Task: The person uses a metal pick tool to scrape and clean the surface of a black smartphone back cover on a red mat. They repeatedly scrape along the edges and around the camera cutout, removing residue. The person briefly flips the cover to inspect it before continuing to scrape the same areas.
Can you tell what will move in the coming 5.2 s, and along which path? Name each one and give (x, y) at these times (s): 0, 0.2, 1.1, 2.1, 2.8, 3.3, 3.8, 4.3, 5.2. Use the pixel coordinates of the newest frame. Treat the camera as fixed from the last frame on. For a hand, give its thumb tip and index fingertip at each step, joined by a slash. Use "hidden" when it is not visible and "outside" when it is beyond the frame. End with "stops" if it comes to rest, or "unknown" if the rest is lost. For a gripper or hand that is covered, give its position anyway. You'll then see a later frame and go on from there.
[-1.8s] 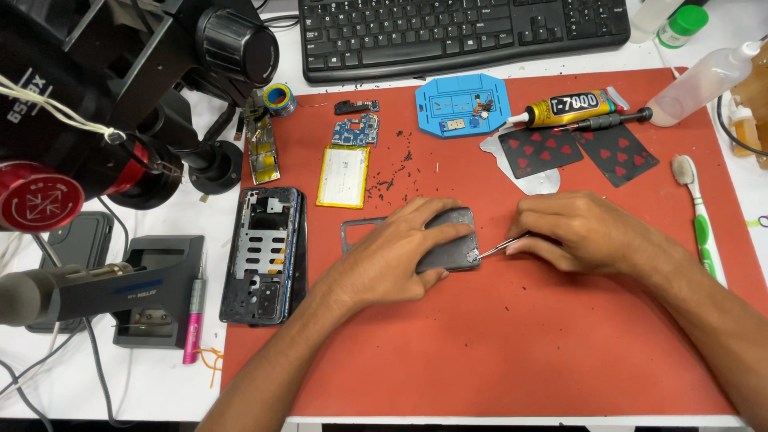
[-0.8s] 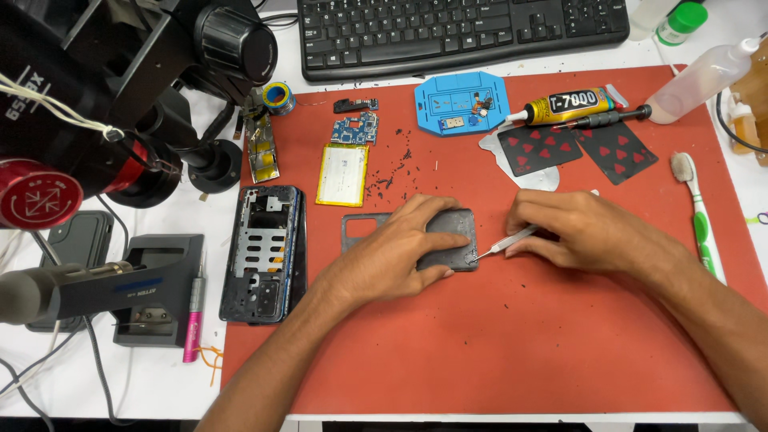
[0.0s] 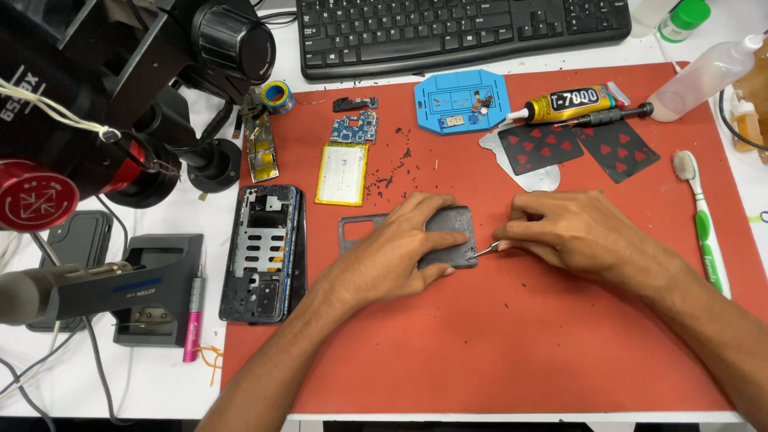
right hand: (508, 236)/(505, 239) (501, 258)/(502, 238) (504, 240)/(506, 238) (508, 255)/(516, 233) (514, 250)/(525, 243) (513, 249)/(509, 241) (512, 235)/(504, 236) (509, 234)/(505, 234) (508, 252)/(515, 234)

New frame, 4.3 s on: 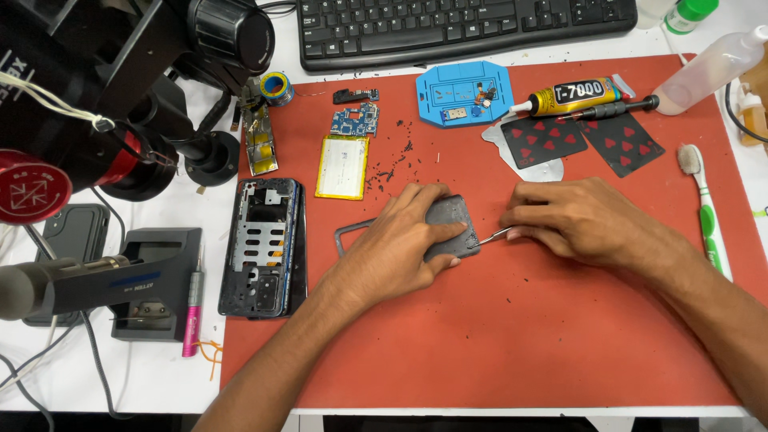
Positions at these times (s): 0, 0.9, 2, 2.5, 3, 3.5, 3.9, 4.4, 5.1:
right hand: (512, 228)/(508, 228) (511, 247)/(517, 229) (508, 230)/(494, 221) (506, 234)/(506, 231) (512, 223)/(512, 226) (508, 228)/(522, 225) (506, 230)/(521, 228) (505, 232)/(517, 229) (514, 213)/(500, 213)

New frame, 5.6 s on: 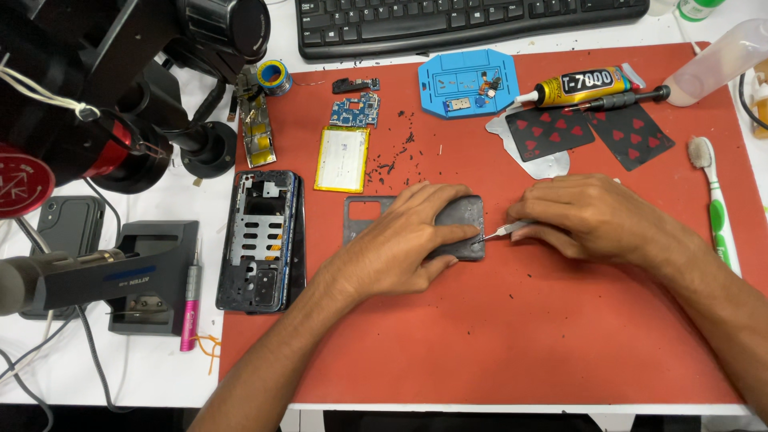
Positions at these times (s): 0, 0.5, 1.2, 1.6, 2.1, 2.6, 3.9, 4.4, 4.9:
black smartphone back cover: (414, 229) (415, 225) (414, 227) (415, 229) (420, 229) (422, 231) (433, 238) stops
left hand: (453, 258)/(475, 235) (452, 263)/(474, 236) (450, 262)/(471, 235) (454, 259)/(472, 229) (462, 260)/(474, 225) (467, 256)/(474, 218) (483, 241)/(474, 204) (481, 237)/(470, 202) (482, 235)/(469, 198)
right hand: (512, 231)/(510, 222) (508, 245)/(515, 221) (509, 237)/(513, 233) (510, 224)/(509, 219) (512, 228)/(520, 221) (517, 225)/(507, 211) (518, 203)/(514, 204) stops

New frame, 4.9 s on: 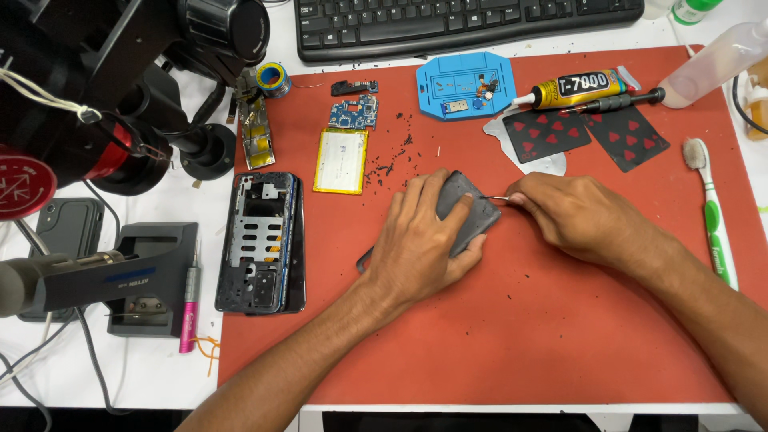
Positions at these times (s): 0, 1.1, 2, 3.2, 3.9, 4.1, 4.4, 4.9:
metal tweezers: (547, 202) (557, 219) (554, 239) (547, 219) (551, 231) (551, 241) (549, 247) (548, 250)
left hand: (480, 235)/(467, 198) (489, 232)/(488, 221) (476, 258)/(460, 262) (469, 239)/(474, 243) (476, 251)/(465, 245) (478, 265)/(462, 263) (471, 266)/(462, 268) (470, 262)/(462, 266)
right hand: (519, 200)/(509, 200) (508, 227)/(507, 225) (502, 251)/(527, 252) (507, 228)/(526, 235) (495, 241)/(510, 246) (488, 257)/(513, 259) (486, 260)/(514, 263) (489, 249)/(513, 260)

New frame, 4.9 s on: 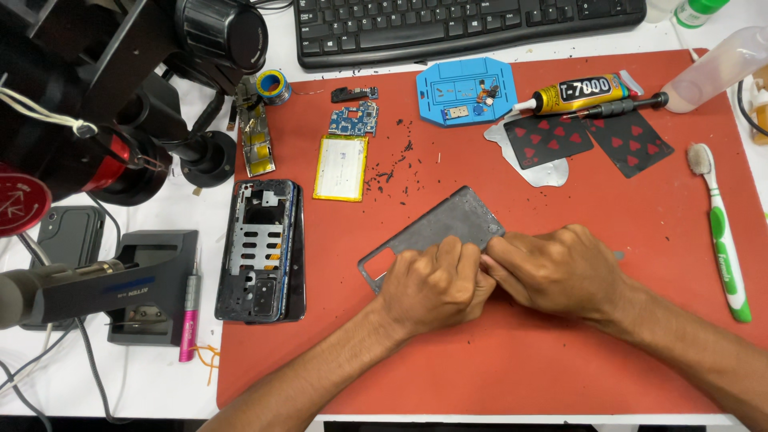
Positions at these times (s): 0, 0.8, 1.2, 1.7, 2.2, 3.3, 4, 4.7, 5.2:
metal tweezers: (550, 258) (493, 261) (494, 260) (507, 250) (510, 258) (543, 269) (542, 259) (557, 265) (557, 274)
left hand: (470, 270)/(462, 274) (464, 245)/(454, 257) (458, 235)/(440, 255) (465, 228)/(461, 226) (467, 239)/(502, 225) (472, 254)/(496, 242) (469, 249)/(473, 244) (479, 280)/(462, 281) (481, 294)/(462, 289)
right hand: (490, 256)/(514, 268) (492, 259)/(465, 269) (496, 276)/(464, 273) (514, 260)/(493, 260) (508, 254)/(486, 277) (506, 259)/(529, 290) (502, 251)/(487, 239) (503, 274)/(514, 278) (496, 285)/(522, 292)

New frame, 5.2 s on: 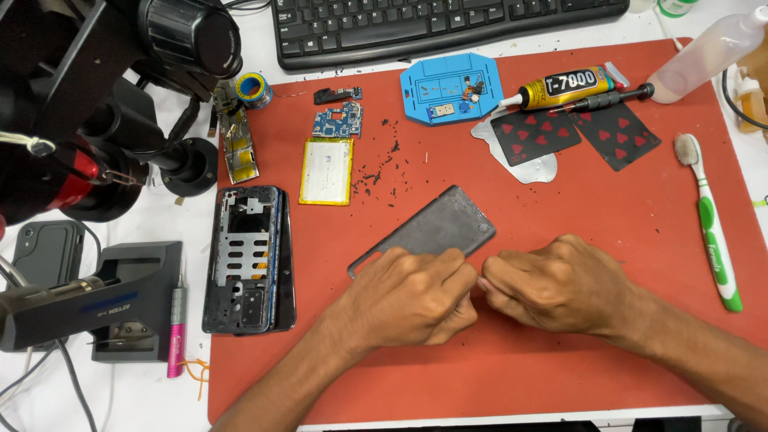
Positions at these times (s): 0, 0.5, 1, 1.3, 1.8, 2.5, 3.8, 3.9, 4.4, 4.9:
metal tweezers: (546, 271) (547, 268) (550, 244) (548, 234) (538, 204) (558, 193) (558, 210) stops
left hand: (470, 294)/(452, 290) (467, 284)/(453, 289) (454, 249)/(441, 264) (435, 223)/(415, 240) (388, 183)/(369, 191) (469, 265)/(460, 212) (465, 265)/(472, 236) stops
right hand: (486, 285)/(513, 291) (487, 275)/(518, 290) (488, 254)/(524, 257) (478, 249)/(505, 238) (503, 200)/(495, 181) (521, 203)/(518, 213) (520, 226)/(511, 234) (515, 227)/(506, 228) (525, 224)/(505, 236) (517, 224)/(513, 228)

